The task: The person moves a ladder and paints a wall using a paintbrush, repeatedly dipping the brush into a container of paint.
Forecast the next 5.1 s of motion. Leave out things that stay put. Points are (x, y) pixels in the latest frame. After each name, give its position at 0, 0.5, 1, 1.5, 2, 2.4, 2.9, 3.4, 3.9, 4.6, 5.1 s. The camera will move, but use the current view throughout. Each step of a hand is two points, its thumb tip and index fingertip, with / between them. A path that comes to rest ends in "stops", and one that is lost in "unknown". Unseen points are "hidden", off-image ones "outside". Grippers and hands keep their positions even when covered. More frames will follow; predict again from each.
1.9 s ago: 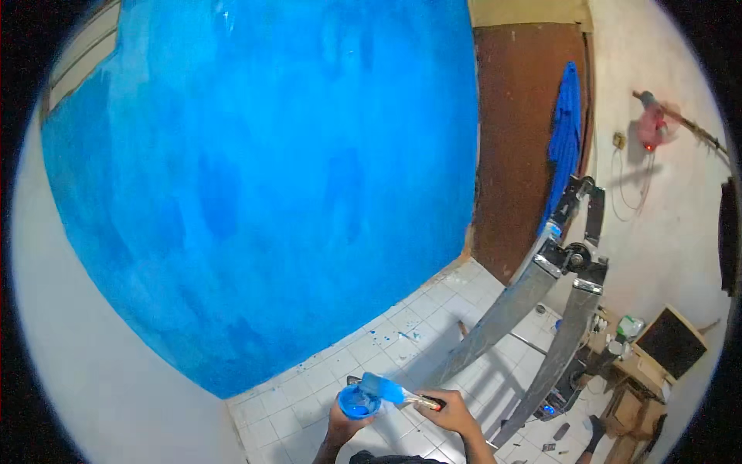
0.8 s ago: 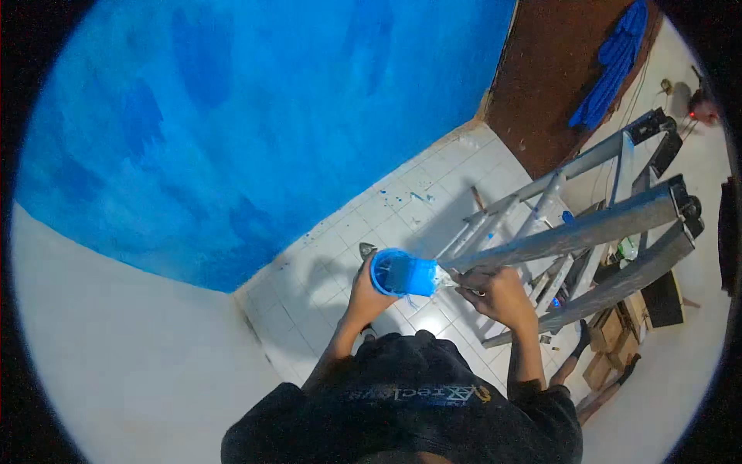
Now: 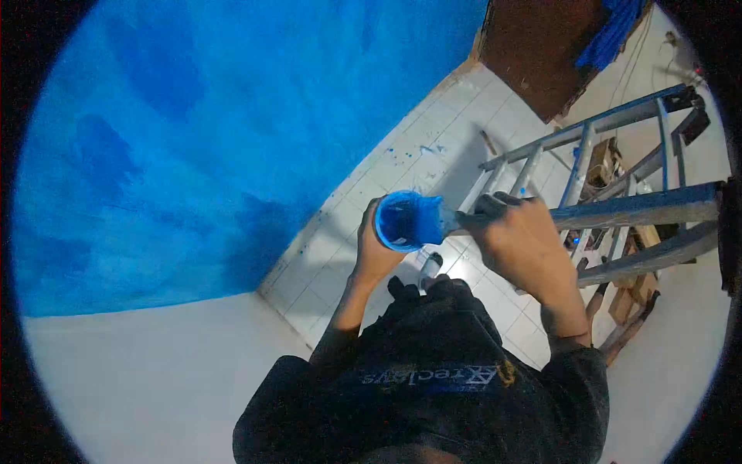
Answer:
blue paint cup: (401, 222) (419, 180) (425, 103) (421, 33) (403, 23) (425, 42) (435, 40) (440, 47) (435, 52) (439, 52) (429, 49)
paintbrush: (448, 220) (459, 130) (462, 72) (461, 27) outside outside outside outside hidden outside outside
left hand: (416, 237)/(397, 203) (445, 192)/(427, 161) (443, 114)/(421, 91) (433, 43)/(411, 26) (419, 29)/(398, 18) (440, 42)/(419, 40) (447, 42)/(428, 37) (454, 50)/(433, 44) (449, 54)/(428, 50) (452, 48)/(432, 50) (445, 49)/(422, 50)
right hand: (482, 246)/(484, 241) (460, 170)/(459, 170) (484, 70)/(483, 66) (474, 33)/(473, 43) outside outside outside outside outside outside outside

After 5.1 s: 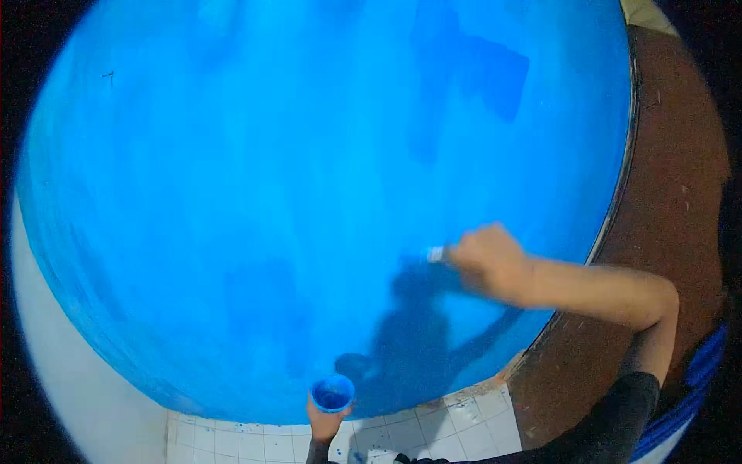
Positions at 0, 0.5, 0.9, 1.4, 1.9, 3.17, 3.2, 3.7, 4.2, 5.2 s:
blue paint cup: (332, 394) (345, 414) (314, 439) (305, 441) (293, 450) (290, 447) (290, 449) (296, 449) (296, 454) (318, 457)
paintbrush: (432, 254) (451, 226) (423, 338) (413, 354) (383, 339) (426, 109) (397, 171) (370, 288) (364, 439) outside
left hand: (355, 407)/(327, 387) (368, 425)/(344, 404) (336, 449)/(312, 431) (326, 450)/(299, 434) (313, 458)/(288, 443) (310, 453)/(287, 439) (309, 453)/(286, 440) (316, 453)/(294, 441) (318, 460)/(291, 444) (339, 455)/(307, 434)
right hand: (460, 229)/(459, 222) (487, 223)/(485, 210) (445, 323)/(438, 307) (423, 338)/(422, 334) (405, 322)/(404, 311) (418, 191)/(417, 176) (409, 220)/(408, 204) (410, 300)/(411, 290) (383, 453)/(383, 453) (315, 460)/(299, 452)

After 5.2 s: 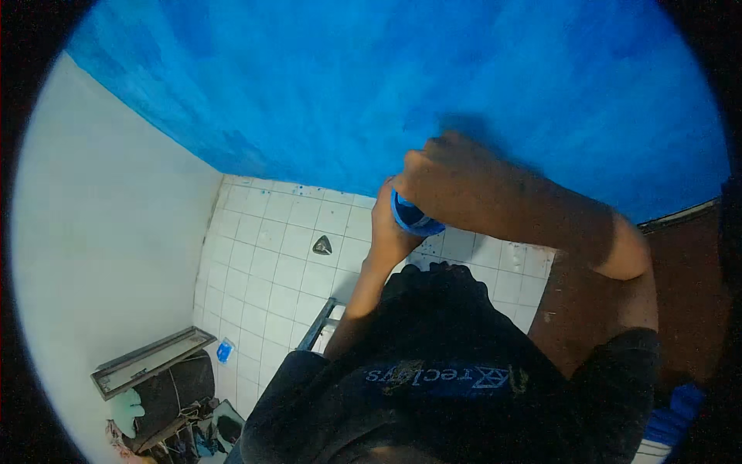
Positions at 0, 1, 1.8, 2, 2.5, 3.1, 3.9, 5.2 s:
blue paint cup: (414, 216) (411, 184) (363, 174) (354, 173) (345, 165) (358, 162) (350, 161) (367, 169)
paintbrush: (419, 217) (515, 178) outside (471, 28) (541, 31) (561, 30) outside (495, 92)
left hand: (438, 221)/(414, 180) (433, 199)/(408, 166) (367, 194)/(366, 159) (358, 196)/(358, 162) (349, 188)/(347, 156) (360, 180)/(356, 153) (356, 183)/(354, 153) (366, 192)/(364, 156)
right hand: (436, 205)/(420, 187) (515, 200)/(512, 195) (510, 28)/(525, 19) (469, 54)/(485, 44) (538, 58)/(552, 54) (563, 64)/(565, 56) outside/(560, 1) (540, 89)/(545, 84)

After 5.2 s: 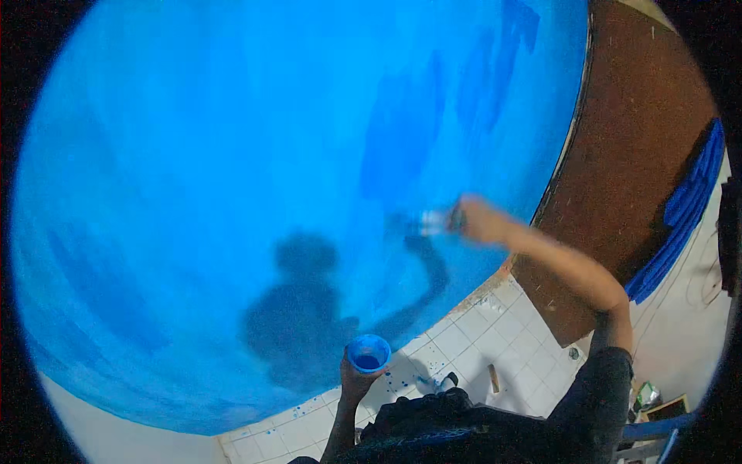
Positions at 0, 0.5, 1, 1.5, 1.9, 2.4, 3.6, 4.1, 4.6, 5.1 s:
blue paint cup: (369, 354) (359, 353) (387, 327) (399, 353) (386, 354) (364, 348) hidden (351, 374) (355, 370) (365, 383)
paintbrush: (431, 222) (435, 308) (440, 320) (405, 351) (423, 335) (435, 316) (510, 94) (441, 214) (420, 289) (422, 302)
left hand: (386, 370)/(356, 346) (381, 367)/(357, 348) (406, 341)/(383, 314) (412, 357)/(389, 333) (402, 358)/(379, 340) (375, 356)/(355, 341) unknown
right hand: (460, 194)/(458, 186) (448, 324)/(446, 312) (473, 330)/(469, 317) (425, 359)/(411, 348) (452, 339)/(444, 329) (445, 322)/(439, 333) (512, 122)/(506, 138) (458, 222)/(454, 232) (436, 278)/(434, 284) (423, 306)/(420, 303)

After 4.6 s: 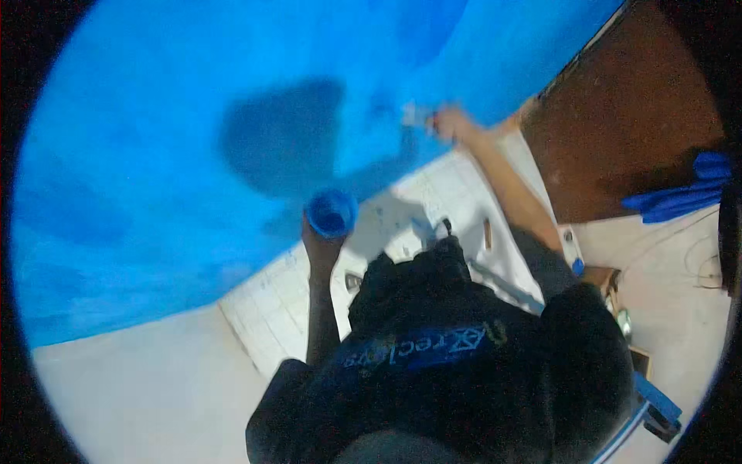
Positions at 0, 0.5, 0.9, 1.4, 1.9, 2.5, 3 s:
blue paint cup: (332, 213) (343, 229) (340, 222) (346, 242) (339, 247) (333, 279) (353, 278)
paintbrush: (412, 115) (414, 131) outside outside (383, 61) (363, 60) (400, 235)
left hand: (349, 225)/(321, 205) (356, 245)/(327, 225) (353, 233)/(326, 212) (369, 250)/(340, 229) (361, 252)/(327, 233) (358, 280)/(320, 270) (382, 275)/(336, 267)
right hand: (432, 104)/(429, 111) (415, 135)/(411, 132) (497, 7)/(484, 27) outside/(484, 9) (410, 72)/(403, 93) (370, 91)/(366, 104) (409, 257)/(410, 256)

